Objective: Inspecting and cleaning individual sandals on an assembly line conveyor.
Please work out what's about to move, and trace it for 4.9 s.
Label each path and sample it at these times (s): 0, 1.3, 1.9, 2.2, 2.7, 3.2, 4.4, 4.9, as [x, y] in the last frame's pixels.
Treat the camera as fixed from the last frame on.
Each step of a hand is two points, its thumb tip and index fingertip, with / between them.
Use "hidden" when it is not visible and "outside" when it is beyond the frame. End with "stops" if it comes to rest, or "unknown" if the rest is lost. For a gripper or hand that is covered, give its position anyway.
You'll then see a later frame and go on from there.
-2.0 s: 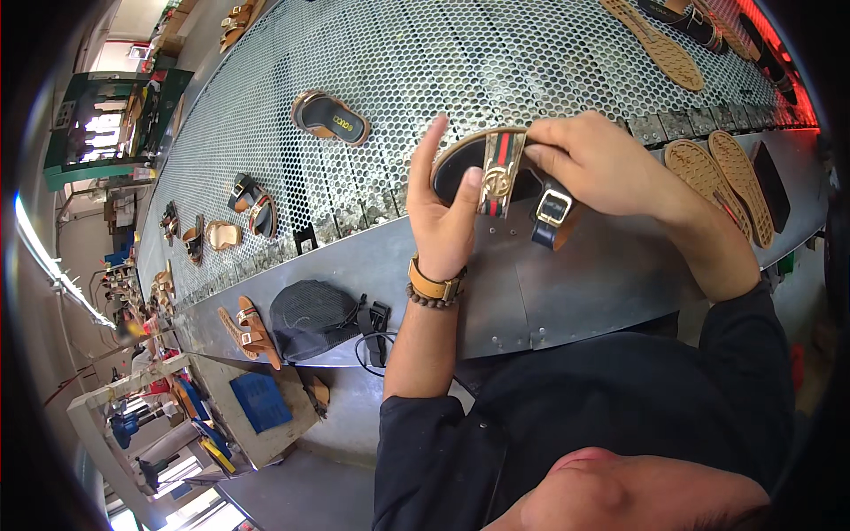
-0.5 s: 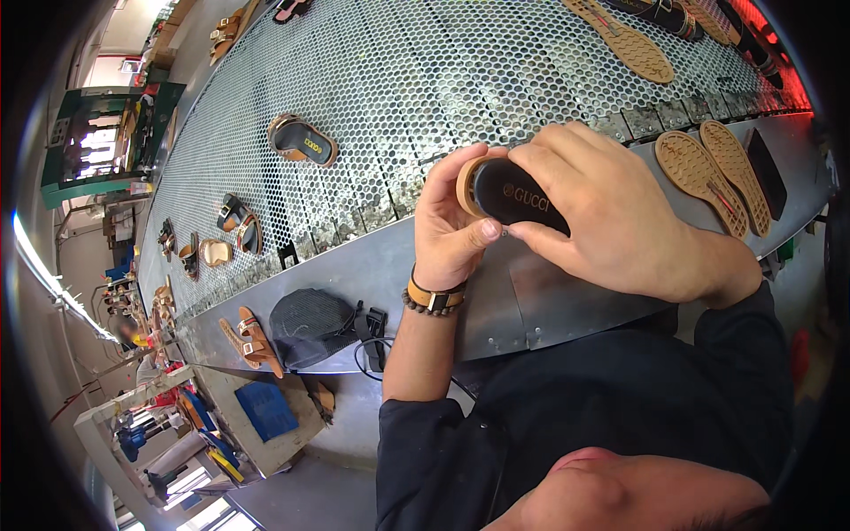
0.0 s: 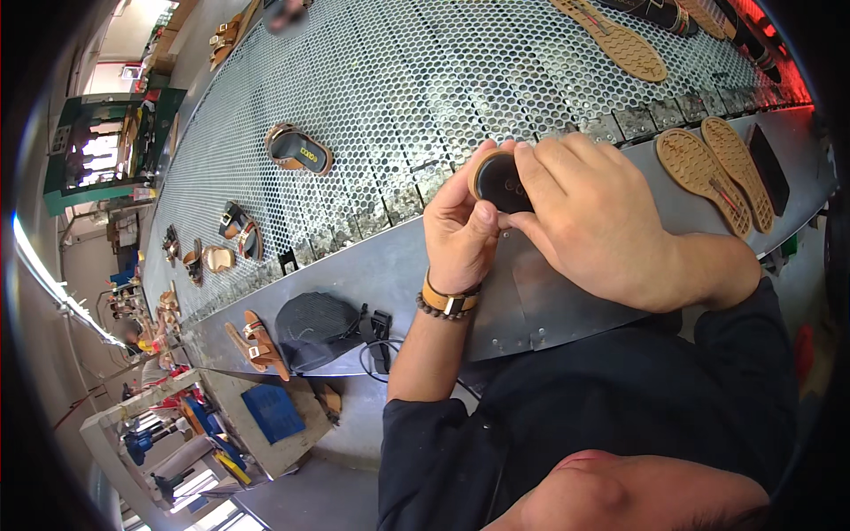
black sandal with striped strap and tan sole: [513, 186] [507, 169] [369, 105] stops
black sandal upper with striped strap and buckle: [653, 12] [653, 12] [639, 4] [644, 18] [567, 51] [557, 45] [605, 42] [606, 62]
tan rubber sole: [612, 38] [612, 38] [612, 38] [597, 49] [535, 111] [522, 119] [617, 172] [620, 147]
left hand: [494, 208]/[487, 142] [433, 158]/[446, 146] [459, 158]/[464, 138] [486, 155]/[488, 137] [544, 168]/[518, 123] [500, 151]/[447, 116] [570, 187]/[555, 118] [560, 153]/[526, 99]
right hand: [531, 216]/[524, 160] [577, 54]/[583, 49] [638, 23]/[635, 13] [627, 40]/[619, 27] [573, 94]/[574, 90] [586, 83]/[588, 64] [626, 68]/[609, 27] [617, 83]/[603, 49]

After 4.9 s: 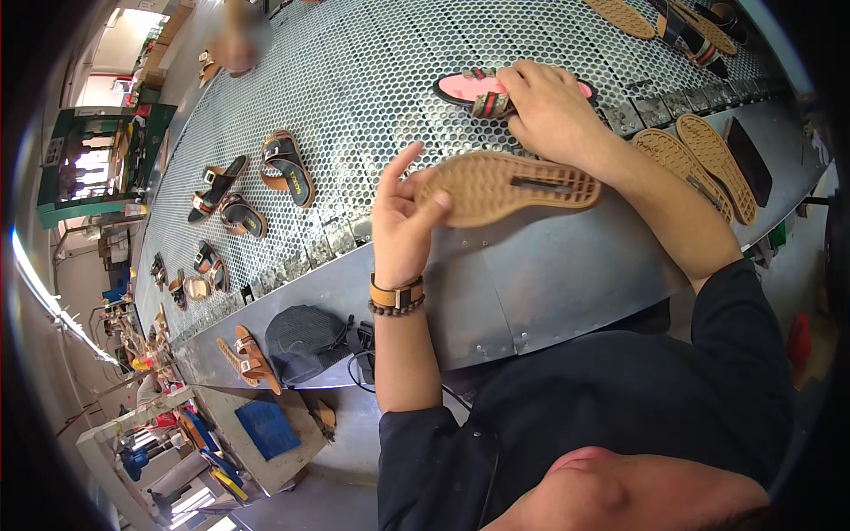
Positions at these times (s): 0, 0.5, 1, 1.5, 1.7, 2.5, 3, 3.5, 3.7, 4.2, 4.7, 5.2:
black sandal upper with striped strap and buckle: [505, 92] [497, 89] [476, 213] [488, 211] [501, 205] [528, 182] [545, 171] [563, 164] [578, 163] [637, 113] [675, 151] [665, 140]
tan rubber sole: [505, 187] [461, 210] [446, 209] [464, 210] [479, 205] [508, 175] [530, 161] [554, 145] [569, 145] [599, 92] [633, 132] [647, 130]
left hand: [446, 199]/[417, 146] [351, 188]/[399, 160] [401, 180]/[412, 153] [420, 180]/[439, 155] [403, 183]/[446, 154] [461, 158]/[453, 128] [488, 148]/[475, 115] [472, 140]/[495, 120] [500, 147]/[514, 131] [545, 178]/[536, 123] [606, 184]/[562, 110] [630, 177]/[588, 104]
right hand: [525, 109]/[506, 76] [507, 101]/[498, 73] [492, 174]/[498, 199] [504, 180]/[505, 208] [512, 177]/[518, 204] [529, 157]/[530, 184] [548, 158]/[549, 167] [560, 155]/[567, 162] [567, 155]/[572, 162] [599, 61]/[582, 62] [637, 180]/[633, 128] [644, 181]/[638, 127]

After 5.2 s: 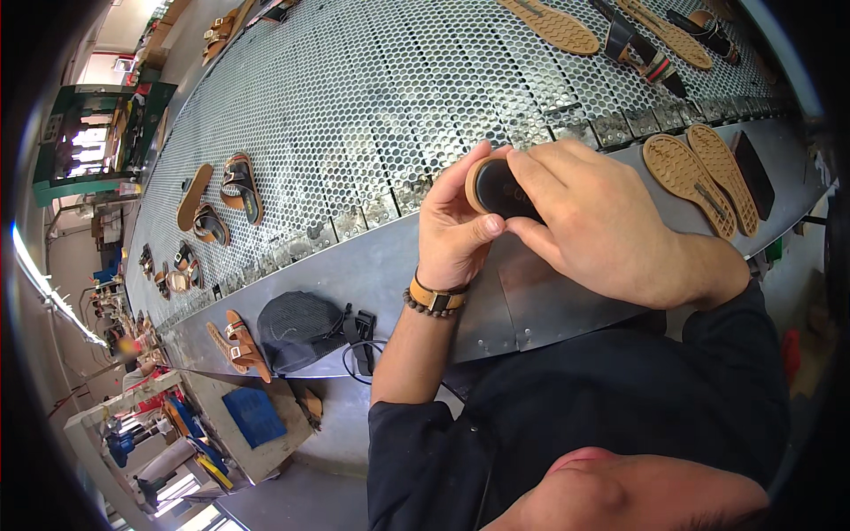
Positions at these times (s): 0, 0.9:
black sandal upper with striped strap and buckle: [515, 192] [541, 199]
tan rubber sole: [478, 189] [534, 200]
left hand: [503, 222]/[482, 140] [488, 162]/[479, 122]
right hand: [528, 223]/[519, 168] [517, 141]/[521, 165]

